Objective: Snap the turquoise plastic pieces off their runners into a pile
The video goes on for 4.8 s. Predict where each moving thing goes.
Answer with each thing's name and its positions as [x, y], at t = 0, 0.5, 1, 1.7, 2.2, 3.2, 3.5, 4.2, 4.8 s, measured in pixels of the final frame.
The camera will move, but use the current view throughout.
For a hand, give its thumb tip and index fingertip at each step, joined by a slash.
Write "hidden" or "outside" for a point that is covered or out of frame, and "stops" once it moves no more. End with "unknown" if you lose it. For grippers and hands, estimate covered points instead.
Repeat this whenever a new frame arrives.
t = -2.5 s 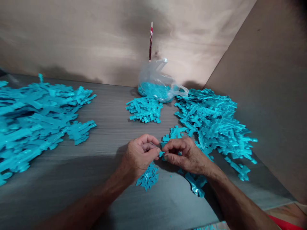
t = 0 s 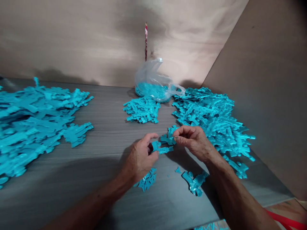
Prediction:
turquoise cross-shaped plastic piece: [162, 149] [156, 150] [155, 144] [156, 154] [158, 148] [150, 151] [148, 152] [149, 153] [150, 152]
left hand: [157, 153]/[160, 138] [160, 151]/[154, 140] [161, 151]/[155, 137] [158, 147]/[156, 144] [157, 148]/[159, 146] [155, 154]/[162, 148] stops
right hand: [173, 139]/[175, 140] [166, 151]/[169, 152] [165, 149]/[168, 151] [165, 153]/[167, 156] [163, 153]/[165, 155] [166, 151]/[165, 155] [166, 151]/[162, 152] [166, 150]/[165, 154] [167, 150]/[168, 153]

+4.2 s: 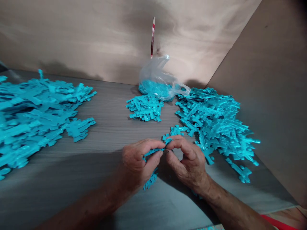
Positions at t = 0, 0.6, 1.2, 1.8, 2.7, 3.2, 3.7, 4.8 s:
turquoise cross-shaped plastic piece: [154, 152] [155, 150] [158, 150] [160, 144] [159, 146] [156, 145] [144, 126] [145, 128]
turquoise cross-shaped plastic piece: [196, 188] [196, 188] [196, 188] [196, 188] [196, 188] [196, 188] [196, 188] [170, 159]
left hand: [160, 152]/[166, 148] [159, 151]/[164, 148] [156, 153]/[162, 148] [155, 145]/[156, 139] [155, 149]/[161, 141] [153, 147]/[156, 140] [142, 133]/[145, 125] [159, 163]/[163, 161]
right hand: [169, 149]/[169, 153] [170, 149]/[172, 153] [168, 152]/[172, 155] [161, 151]/[165, 141] [165, 150]/[166, 146] [163, 149]/[163, 144] [179, 137]/[178, 137] [174, 163]/[169, 157]

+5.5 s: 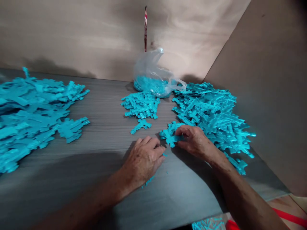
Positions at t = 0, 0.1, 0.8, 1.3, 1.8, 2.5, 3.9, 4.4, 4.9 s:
turquoise cross-shaped plastic piece: [173, 137] [173, 136] [166, 148] [164, 149] [163, 150] [161, 147] [157, 147] [156, 149] [155, 150]
left hand: [162, 157]/[164, 153] [163, 156]/[164, 156] [157, 159]/[156, 157] [156, 160]/[154, 158] [154, 158]/[153, 160] [154, 151]/[153, 156] [158, 148]/[155, 139] [162, 148]/[159, 137] [160, 147]/[160, 137]
right hand: [180, 143]/[176, 139] [180, 141]/[177, 137] [175, 152]/[171, 146] [175, 150]/[172, 143] [170, 155]/[168, 152] [166, 154]/[165, 160] [169, 143]/[170, 146] [167, 146]/[167, 149] [169, 141]/[171, 145]

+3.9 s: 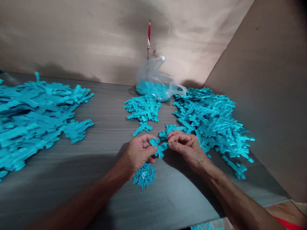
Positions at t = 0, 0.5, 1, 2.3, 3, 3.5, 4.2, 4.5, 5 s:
left hand: [158, 150]/[156, 141] [162, 149]/[160, 139] [161, 148]/[161, 139] [155, 151]/[154, 135] [159, 146]/[155, 142] [159, 144]/[160, 138] [159, 147]/[162, 139] [158, 152]/[163, 140] [156, 151]/[167, 140]
right hand: [170, 145]/[170, 148] [167, 147]/[168, 151] [170, 143]/[171, 147] [165, 148]/[167, 151] [162, 153]/[164, 157] [164, 149]/[166, 154] [166, 148]/[166, 152] [166, 149]/[165, 152] [169, 150]/[164, 151]

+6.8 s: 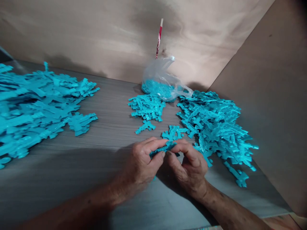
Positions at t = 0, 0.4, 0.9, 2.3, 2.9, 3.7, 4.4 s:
turquoise cross-shaped plastic piece: [165, 148] [163, 148] [165, 145] [166, 148] [146, 124] stops
left hand: [161, 152]/[172, 144] [160, 154]/[167, 145] [162, 148]/[164, 140] [160, 147]/[163, 141] [138, 122]/[136, 115] [147, 145]/[150, 145] [151, 158]/[155, 163]
right hand: [173, 152]/[171, 153] [171, 152]/[172, 154] [170, 149]/[172, 145] [166, 155]/[168, 148] [174, 147]/[175, 147] [175, 146]/[174, 144] [173, 150]/[170, 148]

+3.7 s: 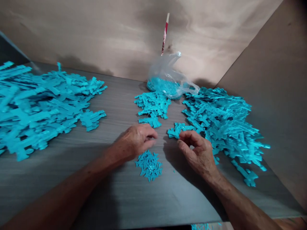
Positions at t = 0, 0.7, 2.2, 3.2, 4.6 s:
turquoise cross-shaped plastic piece: [177, 130] [177, 130] [177, 130] [179, 130] [176, 139]
left hand: [153, 141]/[156, 141] [157, 153]/[161, 158] [171, 149]/[168, 140] [167, 136]/[172, 135] [176, 136]/[175, 137]
right hand: [181, 142]/[180, 140] [179, 146]/[176, 144] [168, 152]/[167, 148] [189, 134]/[186, 136] [185, 143]/[187, 147]

